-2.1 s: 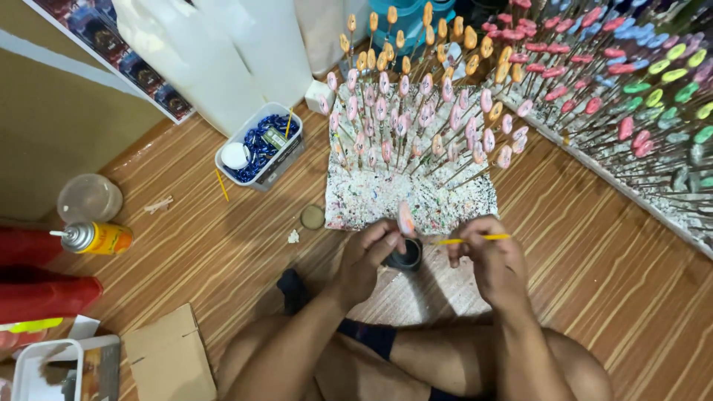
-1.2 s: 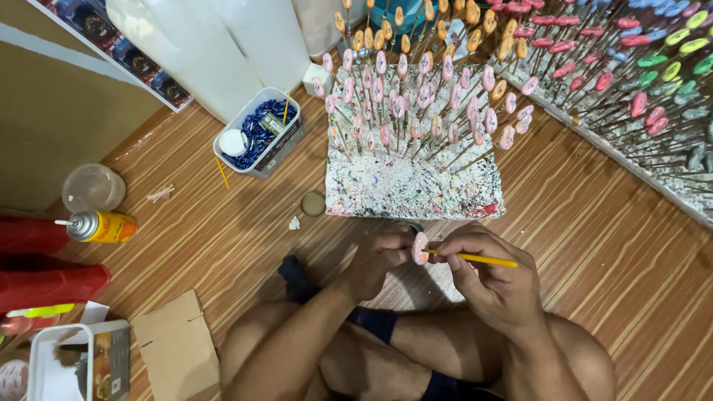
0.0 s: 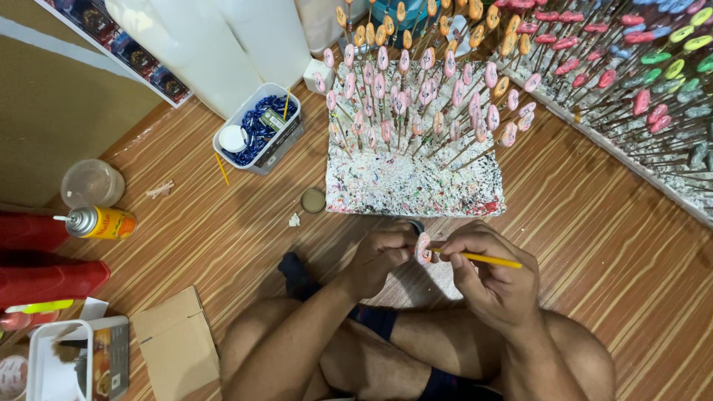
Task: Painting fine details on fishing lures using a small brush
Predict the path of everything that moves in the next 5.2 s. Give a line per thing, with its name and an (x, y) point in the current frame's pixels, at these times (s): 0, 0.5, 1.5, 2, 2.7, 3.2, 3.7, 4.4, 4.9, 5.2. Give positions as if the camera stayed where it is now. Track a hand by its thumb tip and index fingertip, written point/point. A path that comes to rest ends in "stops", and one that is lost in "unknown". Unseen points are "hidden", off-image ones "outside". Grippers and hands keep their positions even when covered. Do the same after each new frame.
small yellow paintbrush: (476, 257) (480, 254) (471, 234) (426, 225) (480, 225) (463, 231) (464, 231) (460, 242) (426, 228) (423, 226)
pink fishing lure on a stick: (423, 248) (424, 248) (402, 207) (388, 172) (414, 199) (421, 209) (420, 211) (421, 209) (359, 166) (365, 166)
left hand: (407, 257)/(424, 255) (407, 256)/(419, 257) (388, 229)/(401, 235) (381, 207)/(397, 194) (426, 233)/(435, 220) (431, 246)/(439, 230) (432, 246)/(438, 227) (439, 249)/(445, 235) (363, 203)/(378, 185) (372, 204)/(382, 180)
right hand: (448, 258)/(446, 252) (454, 254)/(452, 246) (460, 232)/(444, 231) (425, 229)/(422, 222) (482, 223)/(462, 213) (441, 226)/(440, 222) (445, 225)/(442, 223) (442, 236)/(440, 234) (423, 233)/(420, 228) (421, 232)/(417, 225)

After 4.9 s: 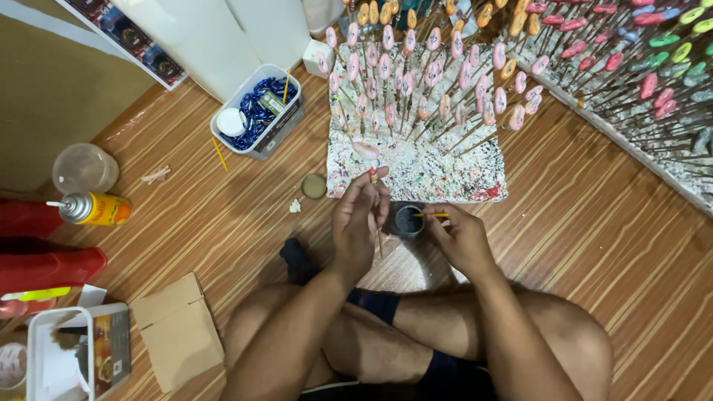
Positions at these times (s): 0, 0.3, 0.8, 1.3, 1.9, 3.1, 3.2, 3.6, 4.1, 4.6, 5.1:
small yellow paintbrush: (432, 215) (429, 213) (484, 211) (459, 223) (473, 213) (451, 207) (448, 207) (444, 189) stops
pink fishing lure on a stick: (365, 150) (369, 150) (414, 193) (420, 198) (421, 198) (390, 180) (394, 184) (385, 149) (400, 125) (405, 127) (405, 121)
left hand: (369, 189)/(384, 170) (379, 190)/(389, 165) (435, 223)/(440, 204) (442, 234)/(445, 228) (446, 229)/(450, 215) (422, 205)/(421, 192) (424, 204)/(430, 195) (386, 168)/(397, 156) (394, 149)/(402, 140) (397, 153)/(404, 147) (397, 147)/(405, 139)
right hand: (429, 220)/(426, 214) (427, 219)/(423, 212) (482, 214)/(466, 204) (442, 215)/(440, 213) (461, 207)/(455, 203) (432, 205)/(429, 199) (429, 205)/(429, 200) (430, 191)/(430, 175) stops

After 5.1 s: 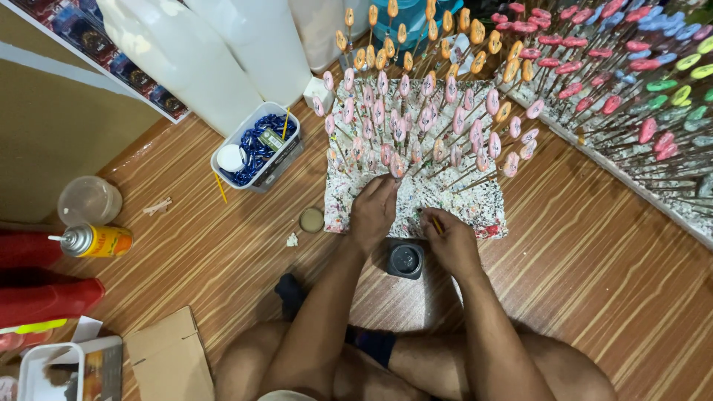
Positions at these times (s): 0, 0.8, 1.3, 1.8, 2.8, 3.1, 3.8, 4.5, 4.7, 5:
small yellow paintbrush: (436, 225) (436, 225) (436, 217) (437, 220) (449, 240) (467, 248) (482, 278) (432, 315) stops
left hand: (393, 185)/(400, 178) (396, 186)/(403, 180) (395, 187)/(401, 179) (396, 187)/(401, 178) (380, 215)/(381, 204) (358, 246)/(367, 233) (389, 306)/(394, 286) (426, 326)/(428, 312) stops
right hand: (424, 229)/(424, 214) (427, 225)/(422, 216) (439, 227)/(437, 219) (440, 230)/(441, 225) (452, 248)/(450, 243) (468, 259)/(465, 250) (477, 289)/(479, 282) (440, 322)/(437, 315) stops

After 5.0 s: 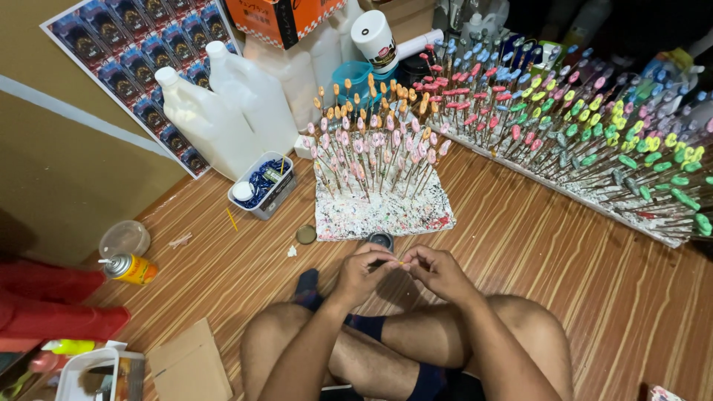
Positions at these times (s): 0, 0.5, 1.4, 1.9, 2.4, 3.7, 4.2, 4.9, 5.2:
small yellow paintbrush: (403, 263) (406, 262) (424, 264) (469, 245) outside (708, 358) (434, 225) (406, 225) (394, 228)
pink fishing lure on a stick: hidden hidden hidden hidden outside outside (413, 209) (326, 152) (334, 149)
left hand: (395, 266)/(395, 262) (396, 265)/(395, 262) (403, 265)/(403, 260) (397, 254)/(400, 252) (631, 337)/(617, 335) (533, 271)/(528, 266) (392, 238)/(393, 217) (344, 200)/(354, 197) (347, 199)/(358, 195)
right hand: (408, 271)/(405, 267) (410, 269)/(409, 269) (416, 267)/(414, 260) (469, 243)/(460, 242) outside (678, 351)/(674, 350) (424, 241)/(424, 239) (401, 224)/(397, 235) (392, 232)/(390, 230)

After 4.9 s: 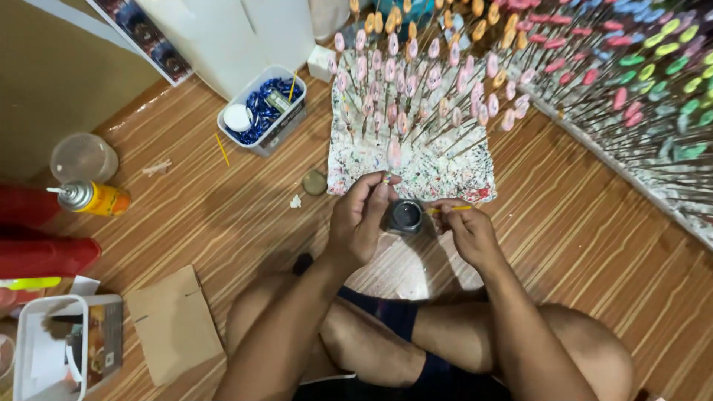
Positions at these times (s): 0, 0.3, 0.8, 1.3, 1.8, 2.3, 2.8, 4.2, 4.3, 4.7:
small yellow paintbrush: (449, 209) (431, 208) (427, 208) (470, 187) (494, 223) (492, 224) (494, 223) (499, 221) (499, 218) (487, 235)
pink fishing lure on a stick: (394, 154) (404, 143) (411, 136) (434, 163) (452, 207) (454, 208) (452, 208) (466, 215) (466, 216) (449, 213)
left hand: (385, 190)/(399, 183) (388, 185)/(403, 179) (393, 185)/(407, 175) (409, 191)/(422, 194) (418, 221)/(417, 238) (421, 223)/(424, 237) (419, 223)/(425, 235) (429, 226)/(438, 236) (428, 225)/(437, 238) (418, 227)/(430, 230)
right hand: (443, 207)/(434, 219) (428, 213)/(425, 209) (424, 215)/(420, 209) (471, 181)/(463, 182) (470, 225)/(466, 217) (469, 221)/(462, 221) (471, 219)/(465, 220) (473, 213)/(466, 211) (479, 209)/(469, 209) (461, 235)/(458, 225)

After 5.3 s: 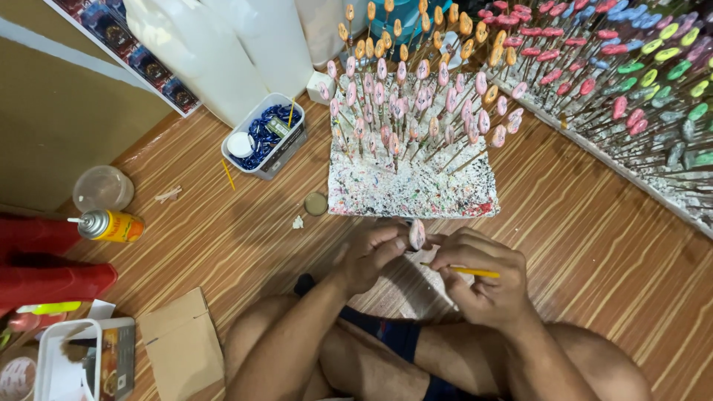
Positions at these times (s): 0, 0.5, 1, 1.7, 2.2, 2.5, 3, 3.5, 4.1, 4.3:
small yellow paintbrush: (463, 270) (423, 227) (423, 223) (462, 228) (465, 228) (466, 220) (449, 244) (427, 225) (425, 222) (465, 215)
pink fishing lure on a stick: (417, 234) (374, 170) (379, 170) (414, 215) (416, 216) (415, 218) (416, 215) (346, 170) (367, 174) (385, 201)
left hand: (403, 247)/(418, 246) (370, 201)/(383, 187) (375, 208)/(386, 194) (431, 250)/(439, 241) (432, 248)/(440, 238) (433, 250)/(440, 239) (432, 252)/(437, 242) (355, 205)/(366, 188) (370, 206)/(384, 187) (403, 226)/(412, 212)
right hand: (445, 272)/(435, 269) (419, 233)/(417, 226) (420, 229)/(418, 221) (442, 224)/(442, 217) (447, 222)/(442, 218) (449, 216)/(445, 212) (430, 238)/(428, 238) (424, 230)/(422, 224) (424, 229)/(419, 221) (470, 211)/(460, 208)

